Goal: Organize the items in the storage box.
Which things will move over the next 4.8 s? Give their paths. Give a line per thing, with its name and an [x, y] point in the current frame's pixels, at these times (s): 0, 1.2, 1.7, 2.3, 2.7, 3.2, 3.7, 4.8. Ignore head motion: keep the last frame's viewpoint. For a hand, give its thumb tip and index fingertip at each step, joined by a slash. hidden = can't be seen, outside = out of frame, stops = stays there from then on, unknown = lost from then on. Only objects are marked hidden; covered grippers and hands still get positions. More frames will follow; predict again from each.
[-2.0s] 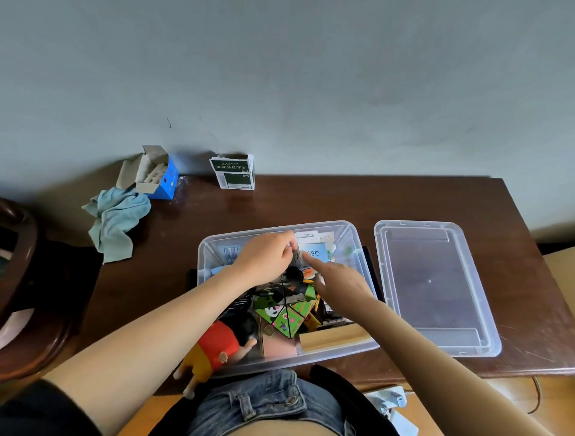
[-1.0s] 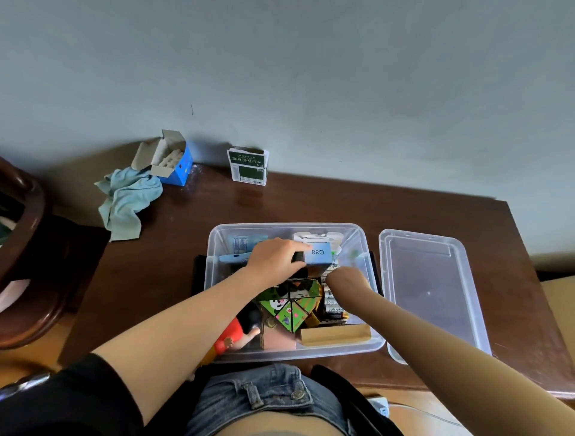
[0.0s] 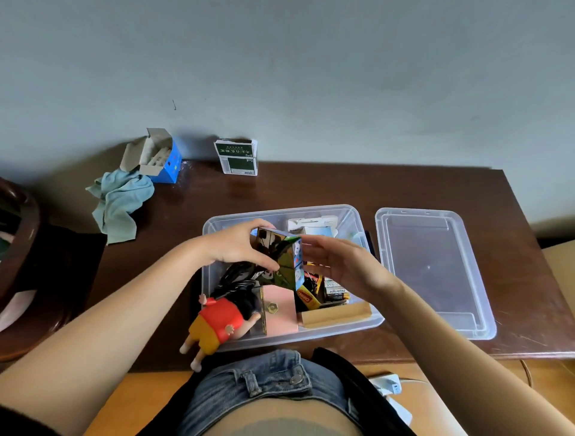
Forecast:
panda picture puzzle cube: [279, 259] [308, 302] [308, 302] [308, 302] [301, 318] [299, 316] [297, 314] [296, 303]
grey pocket microscope: hidden [270, 257] [275, 256] [278, 256] [279, 257] [282, 251] [274, 246] [259, 246]
yellow glue bottle with red cap: [307, 295] [300, 283] [295, 278] [301, 271] [306, 268] stops
coiled black cable: [237, 279] [237, 279] [237, 279] [237, 279] [237, 279] [237, 279] [237, 279] [245, 260]
left hand: [276, 268]/[278, 234] [261, 244]/[270, 247] [265, 265]/[268, 257] [263, 264]/[268, 255] [267, 262]/[273, 254] [273, 242]/[278, 237] [257, 249]/[252, 244] [244, 264]/[242, 265]
right hand: [314, 240]/[295, 241] [293, 273]/[297, 265] [293, 275]/[277, 263] [301, 273]/[299, 280] [291, 275]/[290, 270] [290, 274]/[287, 271] [284, 273]/[281, 272] [249, 287]/[274, 295]

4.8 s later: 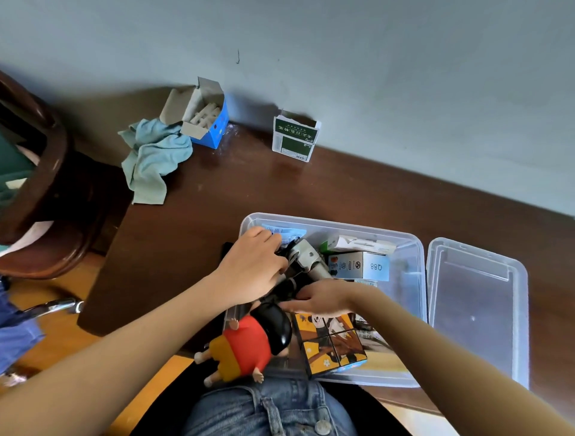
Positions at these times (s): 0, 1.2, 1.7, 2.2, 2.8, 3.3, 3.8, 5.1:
panda picture puzzle cube: [330, 341] [330, 341] [330, 341] [330, 341] [329, 340] [387, 342] [380, 340] [326, 266]
Shin-chan figure: [249, 343] [250, 355] [281, 277] [301, 265] [329, 321] stops
pink box with gold clasp: [299, 330] [299, 330] [299, 330] [299, 330] [293, 334] [310, 327] [302, 322] [284, 250]
coiled black cable: [284, 274] [269, 277] [269, 277] [269, 277] [269, 277] [269, 277] [269, 277] hidden
left hand: [280, 274]/[277, 274] [282, 346]/[270, 299] [304, 252]/[298, 220] [296, 242]/[292, 213] [290, 347]/[289, 303] [305, 344]/[320, 292] [294, 347]/[333, 309] [290, 291]/[310, 267]
right hand: [280, 301]/[302, 312] [275, 290]/[287, 302] [290, 293]/[284, 293] [295, 280]/[305, 277] [295, 332]/[327, 301] [355, 319]/[355, 307] [344, 318]/[345, 323] [336, 248]/[354, 230]

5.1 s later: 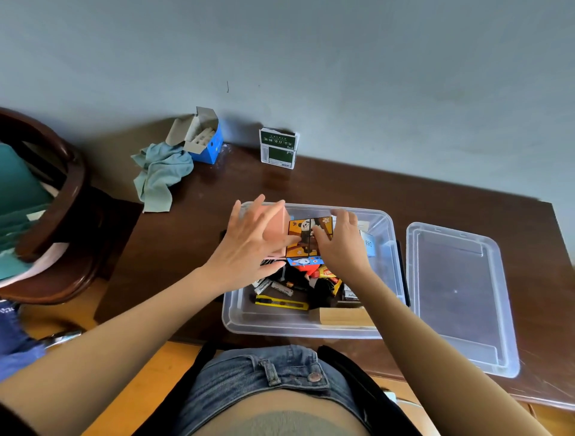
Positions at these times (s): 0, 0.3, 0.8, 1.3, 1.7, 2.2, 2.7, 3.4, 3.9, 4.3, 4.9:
panda picture puzzle cube: [310, 240] [311, 237] [313, 237] [310, 236] [311, 235] [311, 236] [311, 236] [311, 238] [313, 238] [323, 238] [304, 238]
small battery: [282, 289] [282, 289] [282, 289] [309, 281] [332, 275] [344, 264] [350, 262] stops
small white battery: hidden hidden hidden hidden [268, 299] [268, 299] [268, 299] [268, 299] [268, 299] [311, 289] [372, 275]
left hand: [280, 263]/[296, 240] [294, 261]/[298, 239] [301, 247]/[299, 227] [281, 243]/[285, 223] [286, 243]/[290, 221] [286, 242]/[289, 224] [289, 238]/[290, 224] [298, 234]/[300, 217] [303, 225]/[310, 213] [322, 224]/[332, 216] [354, 239]/[361, 234]
right hand: [316, 223]/[331, 210] [331, 223]/[339, 217] [290, 292]/[298, 297] [290, 293]/[288, 291] [338, 281]/[333, 279] [366, 271]/[356, 263] [289, 297]/[298, 301] [297, 302]/[292, 298] [265, 304]/[258, 282] [270, 302]/[266, 299] [336, 285]/[339, 274]

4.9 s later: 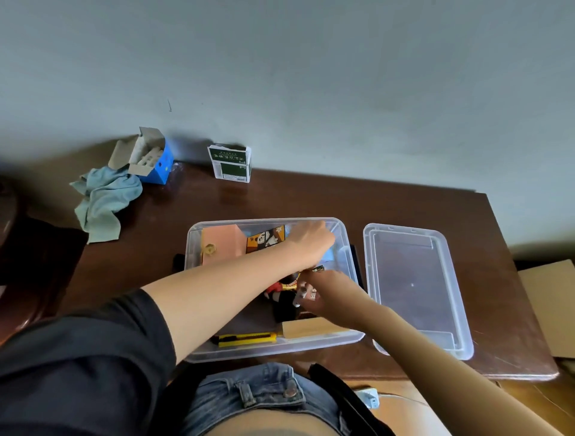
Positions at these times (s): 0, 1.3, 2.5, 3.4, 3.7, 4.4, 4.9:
pink box with gold clasp: [222, 245] [222, 245] [222, 245] [214, 284] [214, 277] [210, 276] [211, 274]
light blue Q88 carton: [325, 253] [298, 245] [296, 243] [292, 250] stops
small white battery: hidden hidden hidden [217, 318] [214, 326] [208, 341] [307, 281]
left hand: [311, 248]/[317, 242] [287, 251]/[288, 243] [283, 248]/[289, 229] [247, 245]/[251, 240] [223, 275]/[220, 241] [219, 277]/[209, 240] [272, 234]/[278, 222]
right hand: [295, 297]/[298, 286] [319, 267]/[310, 263] [319, 266]/[310, 266] [240, 309]/[234, 318] [233, 322]/[230, 319] [213, 332]/[209, 330] [302, 291]/[301, 284]

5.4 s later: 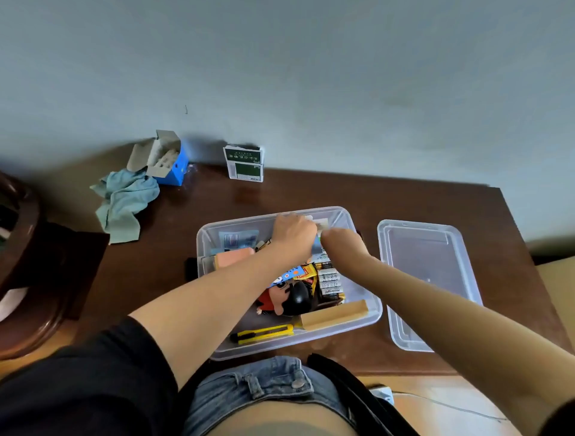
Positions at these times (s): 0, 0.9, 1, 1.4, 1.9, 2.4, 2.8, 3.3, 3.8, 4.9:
panda picture puzzle cube: [289, 270] [289, 270] [289, 270] [289, 270] [289, 270] [289, 270] [286, 265] [280, 244] [240, 233] [320, 265]
pink box with gold clasp: [234, 263] [234, 263] [234, 263] [234, 263] [234, 263] [234, 263] [234, 263] [234, 263] [234, 263] [240, 279]
light blue Q88 carton: [315, 245] [311, 245] [312, 244] [309, 245] [308, 246] [308, 247] [302, 251] [302, 248] stops
left hand: [306, 242]/[309, 232] [306, 246]/[305, 230] [305, 247]/[304, 231] [304, 246]/[303, 231] [305, 247]/[302, 234] [305, 249]/[306, 242] [303, 273]/[299, 235] [289, 255]/[274, 208] [246, 227]/[222, 199] [270, 277]/[263, 236]
right hand: [344, 246]/[331, 243] [334, 243]/[327, 243] [334, 242]/[327, 242] [331, 252]/[319, 242] [334, 289]/[324, 257] [327, 271]/[319, 258] [310, 251]/[303, 254] [307, 244]/[311, 256] [310, 243]/[312, 247] [329, 257]/[318, 250]

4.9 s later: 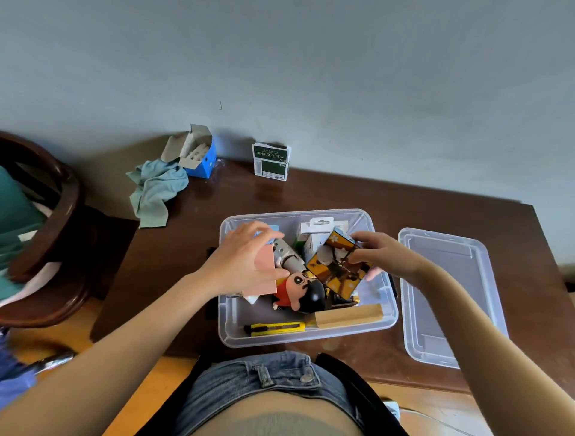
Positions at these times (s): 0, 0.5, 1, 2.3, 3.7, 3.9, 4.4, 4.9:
panda picture puzzle cube: [339, 263] [351, 280] [342, 284] stops
pink box with gold clasp: [260, 271] [269, 271] [266, 310] stops
grey pocket microscope: [288, 257] [288, 257] [288, 257] [278, 250] [368, 245] [371, 251] [374, 256] [368, 256]
yellow glue bottle with red cap: [321, 272] [321, 272] hidden hidden hidden hidden [303, 262] [243, 258]
left hand: [289, 271]/[285, 231] [273, 288]/[281, 226] [282, 315]/[284, 275] [254, 235]/[257, 238] [298, 255]/[299, 266] [300, 264]/[294, 271] [290, 252]/[289, 255] [323, 267]/[314, 279]
right hand: [348, 258]/[338, 250] [351, 260]/[350, 249] [345, 246]/[336, 242] [270, 265]/[286, 243] [364, 235]/[370, 240] [365, 244]/[374, 245] [368, 249]/[376, 249] [361, 247]/[371, 249]

